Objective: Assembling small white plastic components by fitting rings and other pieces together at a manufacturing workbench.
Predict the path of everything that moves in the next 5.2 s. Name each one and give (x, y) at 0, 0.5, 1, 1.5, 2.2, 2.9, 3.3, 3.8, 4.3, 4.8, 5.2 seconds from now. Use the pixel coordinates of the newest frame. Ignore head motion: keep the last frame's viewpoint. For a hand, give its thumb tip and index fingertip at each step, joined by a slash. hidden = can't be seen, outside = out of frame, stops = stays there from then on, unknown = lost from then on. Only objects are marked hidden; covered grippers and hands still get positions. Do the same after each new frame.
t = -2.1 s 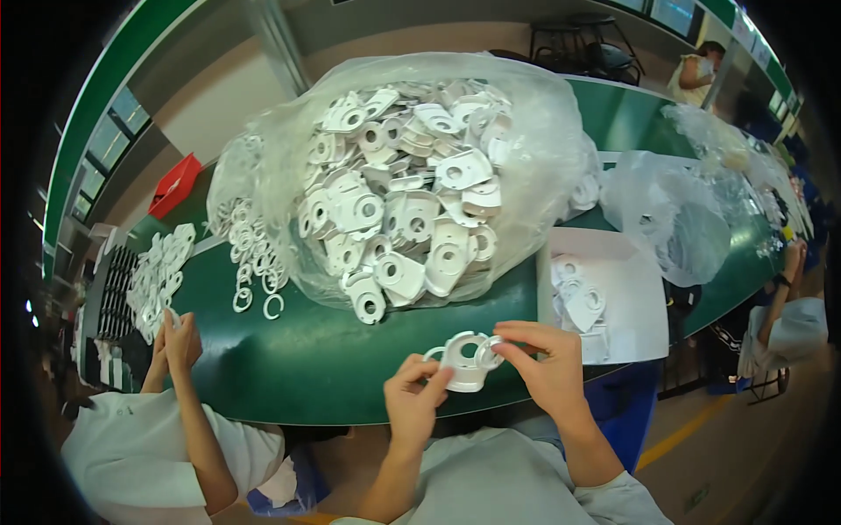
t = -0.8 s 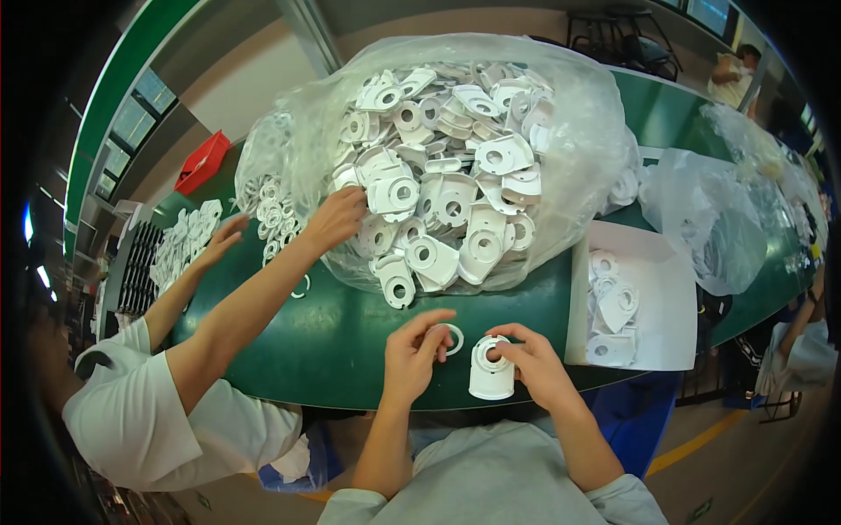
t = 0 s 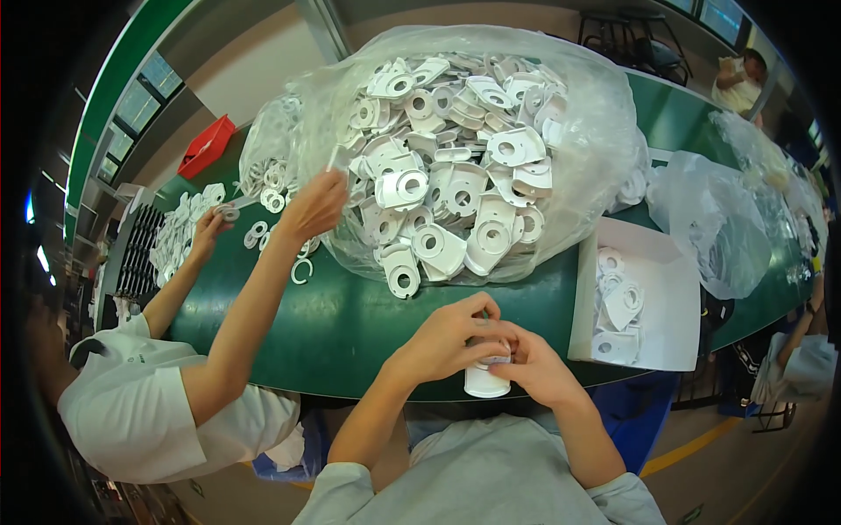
white plastic housing plate: (488, 374) (485, 363) (482, 355) (481, 357) (486, 357) (484, 351) (483, 352) (489, 354) (487, 358) (485, 360) (480, 384)
white C-shaped clip ring: (491, 354) (485, 347) (481, 340) (482, 344) (487, 346) (479, 343) (483, 338) (489, 341) (487, 347) (484, 349) (479, 349)
left hand: (496, 347)/(506, 334) (467, 346)/(467, 332) (459, 334)/(457, 328) (463, 337)/(462, 329) (468, 342)/(471, 327) (456, 333)/(459, 321) (462, 334)/(464, 322) (455, 340)/(459, 326) (466, 347)/(469, 337) (470, 351)/(472, 337) (473, 359)/(473, 347)
right hand: (492, 373)/(480, 328) (488, 368)/(479, 327) (498, 361)/(483, 316) (495, 368)/(479, 319) (486, 367)/(479, 318) (493, 367)/(490, 312) (492, 370)/(483, 319) (487, 363)/(485, 320) (490, 360)/(483, 323) (498, 346)/(481, 343) (486, 357)/(476, 366)

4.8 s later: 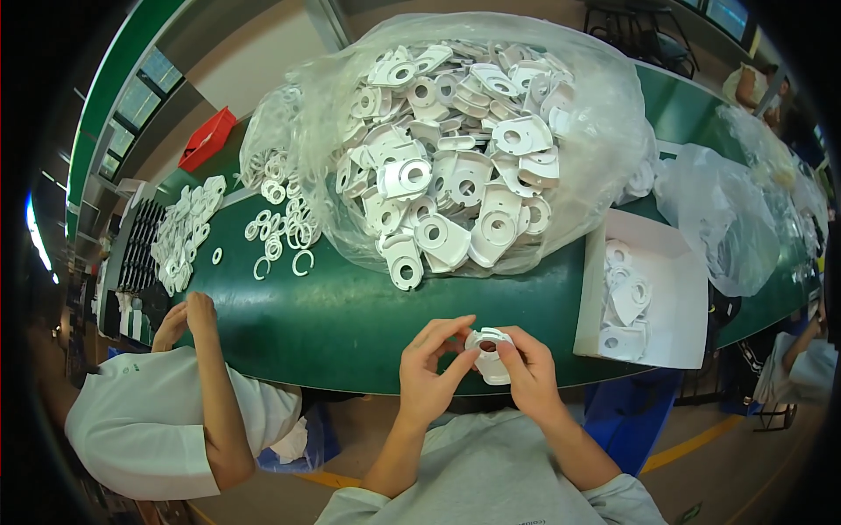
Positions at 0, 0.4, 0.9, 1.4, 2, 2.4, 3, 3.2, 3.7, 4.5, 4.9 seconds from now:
white plastic housing plate: (490, 356) (485, 380) (483, 354) (495, 363) (659, 286) (658, 273) stops
white plastic housing plate: (442, 238) (442, 238) (442, 238) (442, 238) (442, 238) (447, 236) (443, 291) (494, 317) (473, 350) (476, 343) (478, 344)
white C-shaped clip ring: (302, 262) (302, 262) (302, 262) (302, 262) (302, 262) (302, 262) (302, 262) (302, 262) (302, 262) (336, 275) (361, 285)
round white insert ring: hidden hidden hidden hidden hidden hidden hidden (691, 285) (479, 335) stops
left hand: (474, 345)/(477, 331) (477, 354)/(478, 341) (459, 344)/(462, 328) (472, 354)/(474, 339) (456, 312)/(451, 297) (450, 268)/(424, 234) (426, 302)/(408, 266) (472, 328)/(457, 289) (466, 337)/(469, 315) (333, 292)/(330, 287) (360, 305)/(356, 296)
right hand: (503, 341)/(486, 337) (491, 352)/(481, 361) (492, 352)/(479, 334) (505, 342)/(496, 346) (665, 269)/(663, 269) (717, 198)/(719, 200) (703, 204)/(699, 201) (685, 291)/(680, 282) (493, 362)/(485, 328) (483, 342)/(471, 321) (481, 340)/(472, 322)

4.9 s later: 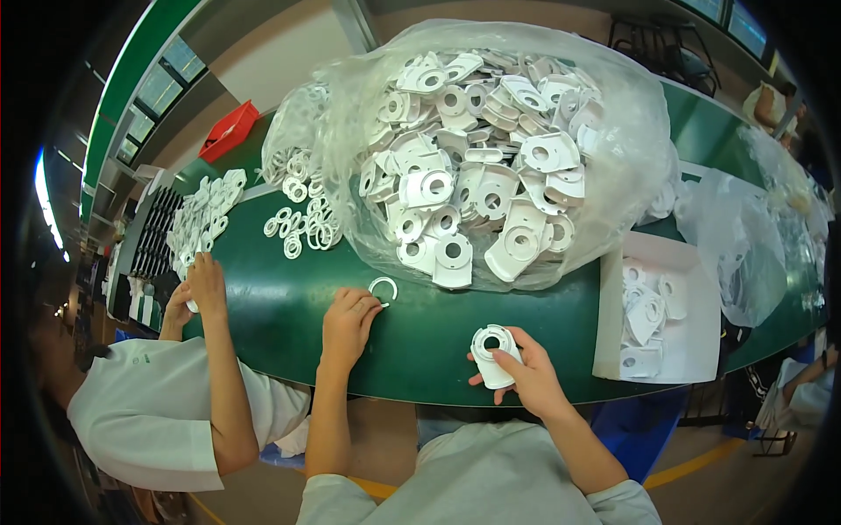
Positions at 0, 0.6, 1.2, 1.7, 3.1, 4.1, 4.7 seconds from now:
white C-shaped clip ring: (382, 291) (482, 338) (488, 341) (491, 343) (492, 341) (487, 361) (489, 358)
round white insert ring: (491, 344) (492, 336) (492, 339) (494, 343) (492, 339) (485, 361) (486, 359)
left hand: (377, 309)/(374, 300) (471, 331)/(473, 331) (475, 337)/(471, 335) (476, 346)/(473, 336) (478, 335)/(470, 336) (472, 345)/(479, 334) (485, 350)/(484, 338)
right hand: (496, 352)/(487, 333) (510, 338)/(489, 325) (496, 359)/(490, 325) (499, 360)/(491, 328) (496, 355)/(488, 326) (493, 377)/(481, 340) (492, 369)/(480, 337)

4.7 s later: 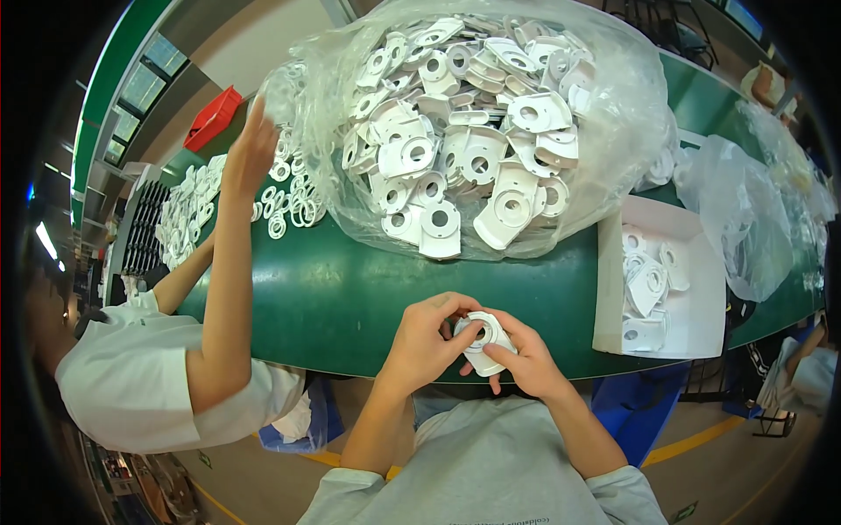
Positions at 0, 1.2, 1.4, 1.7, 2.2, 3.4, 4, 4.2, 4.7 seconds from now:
white plastic housing plate: (486, 344) (492, 338) (492, 339) (487, 342) (486, 350) (641, 242) stops
white plastic housing plate: (440, 228) (440, 228) (440, 228) (440, 228) (440, 228) (404, 234) (491, 298) (509, 304) (529, 332)
left hand: (478, 325)/(476, 311) (467, 329)/(468, 311) (467, 327)/(471, 313) (465, 333)/(466, 318) (477, 339)/(476, 321) (418, 250)/(404, 229) (484, 308)/(486, 291) (499, 317)/(501, 294) (525, 347)/(520, 299)
right hand: (486, 345)/(472, 311) (493, 343)/(485, 309) (497, 343)/(487, 312) (495, 328)/(479, 331) (496, 322)/(481, 343) (718, 237)/(720, 232) (705, 197)/(709, 179) (731, 205)/(733, 195) (553, 338)/(553, 320)

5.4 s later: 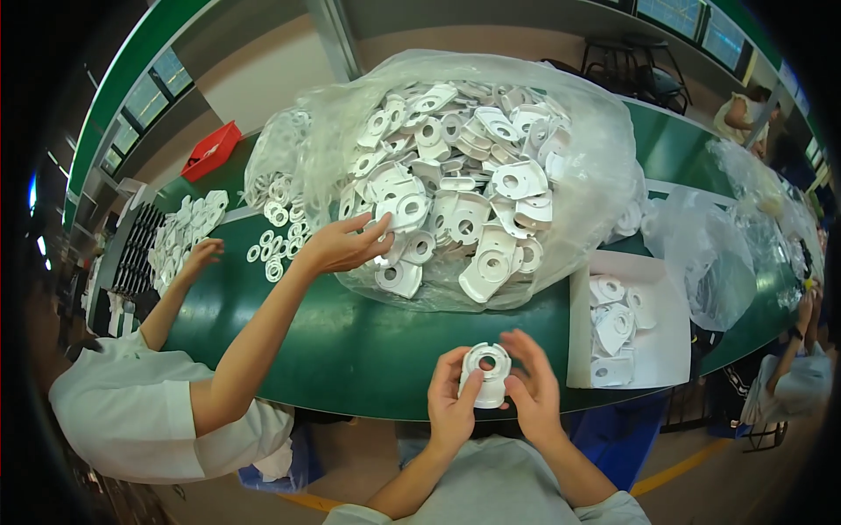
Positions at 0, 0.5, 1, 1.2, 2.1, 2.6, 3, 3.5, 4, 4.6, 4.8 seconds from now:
white plastic housing plate: (485, 375) (490, 372) (489, 371) (489, 371) (471, 379) (470, 379) (470, 380) (471, 383) (468, 386) (482, 391) (478, 393)
white C-shaped clip ring: hidden hidden hidden (310, 271) (418, 337) (458, 357) (466, 362) (469, 368) (464, 373) (481, 379) (479, 380)
round white insert ring: (486, 362) (493, 361) (491, 358) (490, 359) (469, 365) (465, 363) (466, 365) (468, 369) (464, 373) (481, 379) (479, 380)
left hand: (478, 372)/(470, 348) (459, 369)/(460, 355) (306, 272)/(302, 270) (315, 269)/(308, 267) (421, 356)/(424, 333) (454, 380)/(459, 368) (457, 389)/(471, 375) (449, 402)/(475, 382) (444, 395)/(472, 387) (462, 382)/(465, 364) (458, 379)/(463, 367)
right hand: (501, 378)/(504, 344) (497, 361)/(479, 348) (498, 355)/(476, 350) (494, 357)/(473, 351) (484, 353)/(456, 358) (486, 351)/(458, 355) (489, 351)/(461, 355) (488, 354)/(460, 359) (477, 363)/(452, 367) (480, 385)/(469, 370) (477, 389)/(468, 374)

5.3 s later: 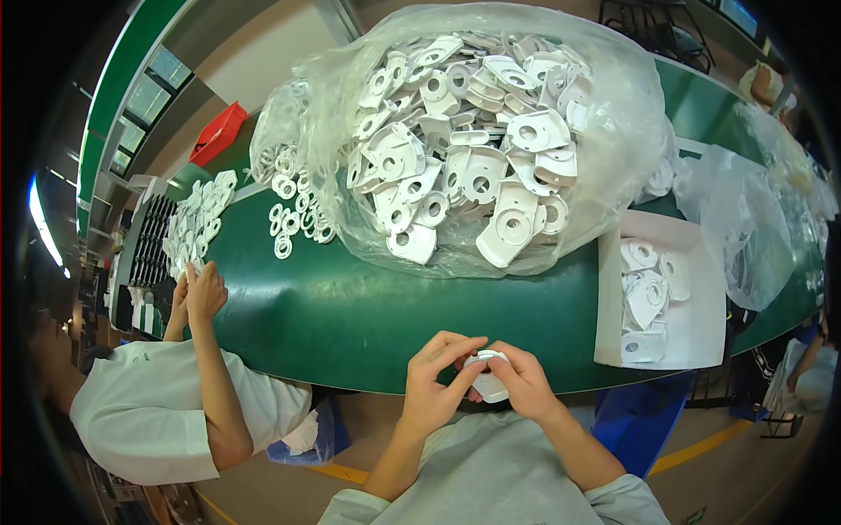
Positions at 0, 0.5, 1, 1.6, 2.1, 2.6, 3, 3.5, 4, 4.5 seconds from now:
white plastic housing plate: (489, 375) (488, 366) (489, 367) (659, 300) stops
white plastic housing plate: (507, 235) (507, 235) (507, 235) (508, 226) (478, 305) (500, 340) (553, 350) (497, 360) (504, 351) (493, 357)
white C-shaped clip ring: hidden hidden hidden hidden hidden hidden hidden (289, 243) (289, 243) (342, 289)
round white insert ring: hidden hidden hidden hidden hidden (726, 249) (611, 332) (501, 344) (511, 336) (494, 341)
left hand: (478, 361)/(483, 344) (492, 371)/(484, 333) (469, 351)/(475, 337) (502, 265)/(483, 220) (480, 314)/(467, 295) (493, 340)/(491, 325) (545, 357)/(546, 318) (495, 350)/(499, 331) (343, 275)/(340, 271) (355, 298)/(348, 295)
right hand: (493, 355)/(476, 365) (512, 332)/(480, 349) (501, 344)/(480, 357) (679, 287)/(683, 285) (705, 187)/(705, 186) (738, 227)/(730, 234) (635, 332)/(625, 332) (520, 344)/(516, 314) (524, 327)/(497, 330) (506, 332)/(484, 337)

